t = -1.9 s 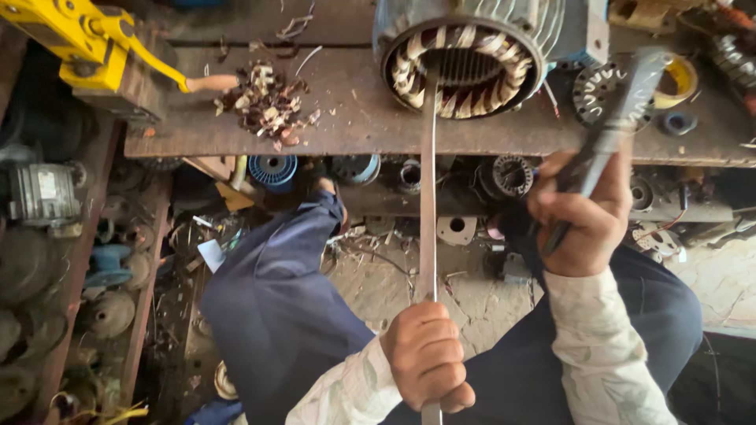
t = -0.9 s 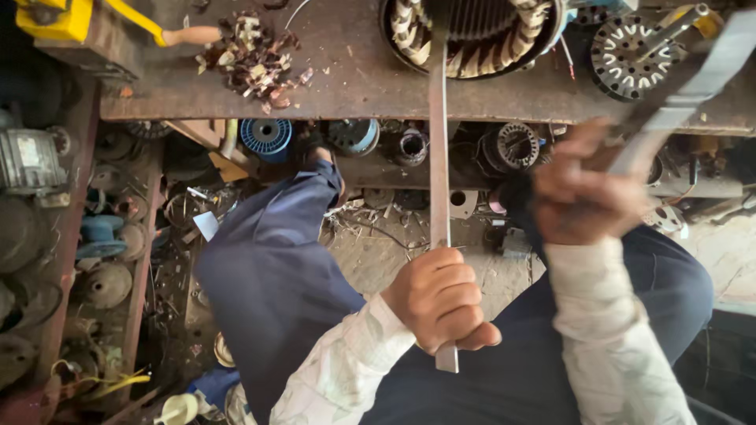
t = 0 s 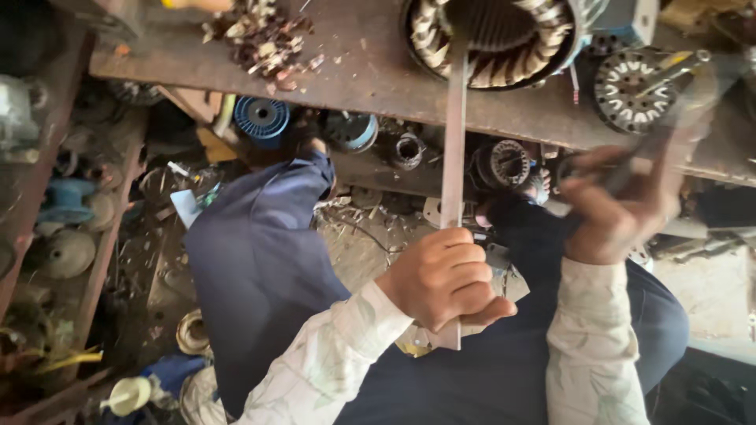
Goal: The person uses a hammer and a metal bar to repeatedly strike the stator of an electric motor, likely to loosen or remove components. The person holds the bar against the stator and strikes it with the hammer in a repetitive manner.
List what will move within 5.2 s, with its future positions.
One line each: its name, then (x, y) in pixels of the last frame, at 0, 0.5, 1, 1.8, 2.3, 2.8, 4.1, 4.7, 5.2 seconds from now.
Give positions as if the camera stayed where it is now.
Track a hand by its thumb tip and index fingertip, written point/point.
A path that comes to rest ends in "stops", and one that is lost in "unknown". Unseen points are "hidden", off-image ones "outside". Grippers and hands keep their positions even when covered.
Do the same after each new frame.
long flat metal bar: (452, 179) (460, 171) (458, 170) (431, 191) (465, 222) (464, 221) (436, 209) (438, 195) (449, 190)
dark steel pliers: (652, 148) (633, 155) (613, 149) (453, 174) (487, 195) (493, 192) (462, 153) (579, 128) (609, 147)
left hand: (515, 303)/(469, 296) (522, 280)/(473, 281) (529, 275)/(482, 275) (476, 338)/(430, 332) (514, 389)/(471, 383) (519, 384)/(479, 371) (482, 387)/(440, 372) (486, 360)/(442, 337) (512, 333)/(468, 316)
right hand: (581, 192)/(671, 124) (572, 191)/(606, 126) (539, 183)/(606, 103) (447, 217)/(463, 135) (474, 233)/(493, 148) (482, 235)/(502, 153) (491, 189)/(530, 97) (525, 183)/(568, 102) (520, 184)/(592, 107)

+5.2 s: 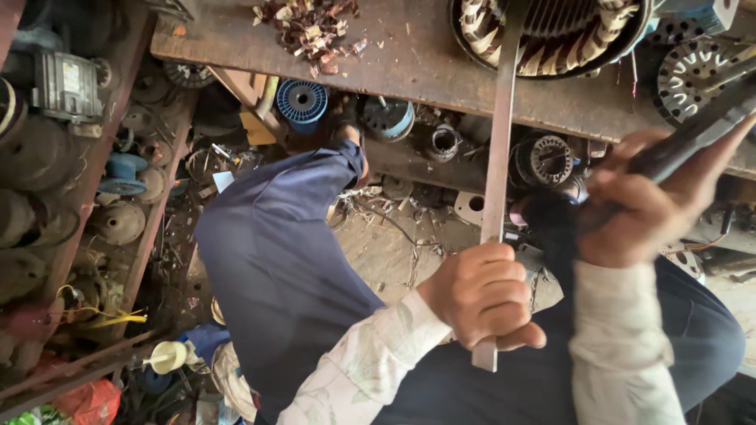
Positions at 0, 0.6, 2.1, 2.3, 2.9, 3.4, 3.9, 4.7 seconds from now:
long flat metal bar: (496, 183) (511, 164) (486, 212) (486, 221) (505, 211) (496, 203) (467, 194) (469, 166)
dark steel pliers: (679, 148) (551, 155) (520, 170) (550, 181) (561, 181) (571, 178) (531, 137) (687, 131)
left hand: (554, 335)/(506, 314) (562, 293)/(523, 280) (532, 403)/(484, 368) (509, 396)/(493, 383) (545, 398)/(516, 361) (551, 392)/(503, 354) (478, 339)/(456, 331) (501, 324)/(468, 301)
right hand: (572, 182)/(664, 103) (536, 203)/(570, 111) (524, 208)/(555, 122) (526, 210)/(565, 131) (541, 206)/(571, 135) (547, 212)/(602, 137) (525, 188)/(549, 97) (624, 120)/(640, 102)

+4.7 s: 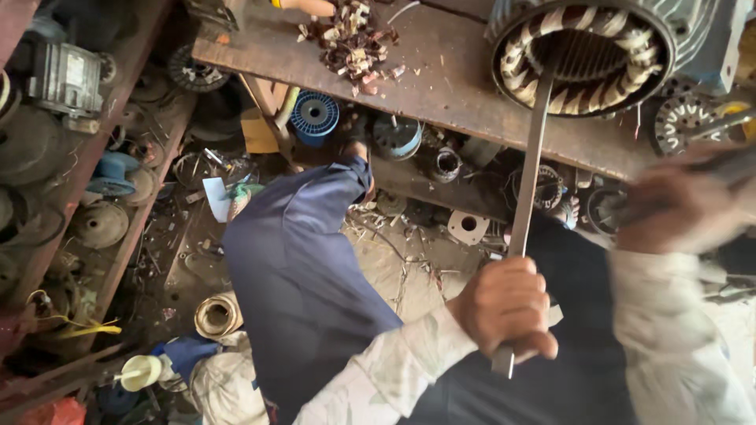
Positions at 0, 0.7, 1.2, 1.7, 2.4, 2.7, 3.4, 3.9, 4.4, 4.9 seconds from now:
long flat metal bar: (526, 201) (541, 178) (539, 169) (561, 203) (531, 202) (520, 217) (527, 238) (530, 229) (534, 206) (541, 189)
dark steel pliers: (697, 179) (733, 177) (571, 179) (583, 199) (688, 210) (572, 179) (544, 264) (496, 258) (678, 183) (648, 156)
left hand: (563, 344)/(522, 323) (586, 287)/(547, 282) (586, 247)/(544, 253) (633, 355)/(589, 331) (566, 335)/(533, 331) (550, 368)/(516, 355) (526, 402)/(529, 390) (581, 405)/(524, 372) (569, 349)/(529, 331) (584, 298)/(550, 294)
right hand: (642, 166)/(656, 151) (665, 209)/(691, 138) (563, 220)/(593, 141) (564, 230)/(593, 167) (635, 245)/(690, 170) (584, 223)/(595, 162) (526, 276)/(552, 228) (509, 288)/(512, 255) (592, 205)/(636, 129) (603, 192)/(648, 121)

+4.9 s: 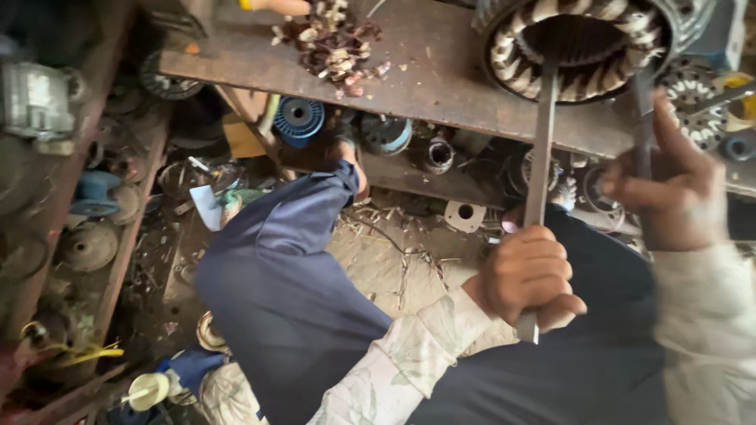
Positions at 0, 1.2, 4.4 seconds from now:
long flat metal bar: (537, 189) (581, 355) (493, 287)
dark steel pliers: (644, 142) (573, 257) (510, 282)
blue electric motor stator: (588, 26) (588, 26) (498, 13)
left hand: (591, 301)/(555, 298) (699, 395)/(664, 372) outside
right hand: (600, 183)/(642, 105) (539, 307)/(562, 233) (511, 279)/(485, 247)

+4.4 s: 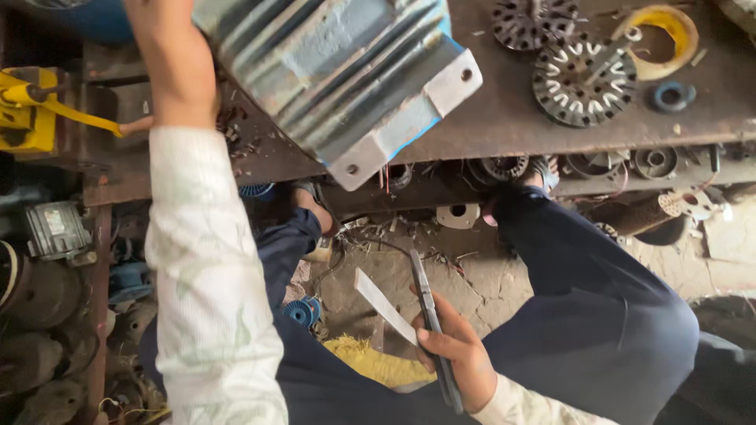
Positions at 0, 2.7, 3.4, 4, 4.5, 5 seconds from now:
long flat metal bar: (413, 336) (423, 340) (431, 326) (506, 324) (370, 334) (356, 327)
dark steel pliers: (433, 328) (440, 333) (446, 327) (474, 326) outside (380, 257)
blue electric motor stator: (337, 59) hidden hidden (332, 31) stops
right hand: (424, 330)/(414, 288) (430, 339)/(422, 299) (437, 324)/(431, 293) (485, 302)/(462, 297) outside/(419, 370) (349, 287)/(362, 218)

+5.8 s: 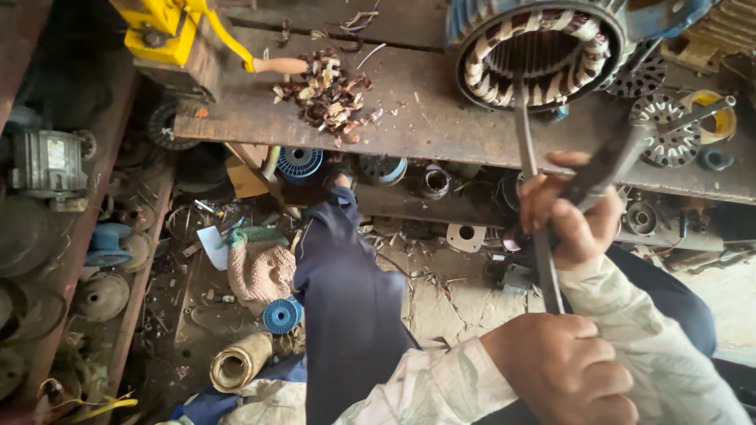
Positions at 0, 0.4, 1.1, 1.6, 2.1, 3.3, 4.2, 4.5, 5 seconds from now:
long flat metal bar: (541, 248) (559, 226) (517, 228) (522, 226) (521, 228) (514, 226) (522, 221) (517, 213) (521, 223)
dark steel pliers: (597, 175) (641, 171) (563, 171) (570, 146) (689, 124) (678, 113) (644, 138) (661, 129) (653, 142)
left hand: (626, 411)/(602, 401) (621, 384)/(599, 384) (557, 375)/(548, 371) (576, 374)/(562, 368) (591, 393)/(556, 365) (578, 393)/(552, 369) (599, 394)/(565, 349) (594, 394)/(555, 350) (597, 397)/(554, 358)
right hand: (566, 207)/(559, 158) (636, 181)/(616, 131) (550, 208)/(561, 169) (567, 179)/(583, 106) (610, 166)/(617, 139) (598, 161)/(660, 74) (556, 193)/(558, 168) (605, 165)/(626, 109) (578, 178)/(605, 92)

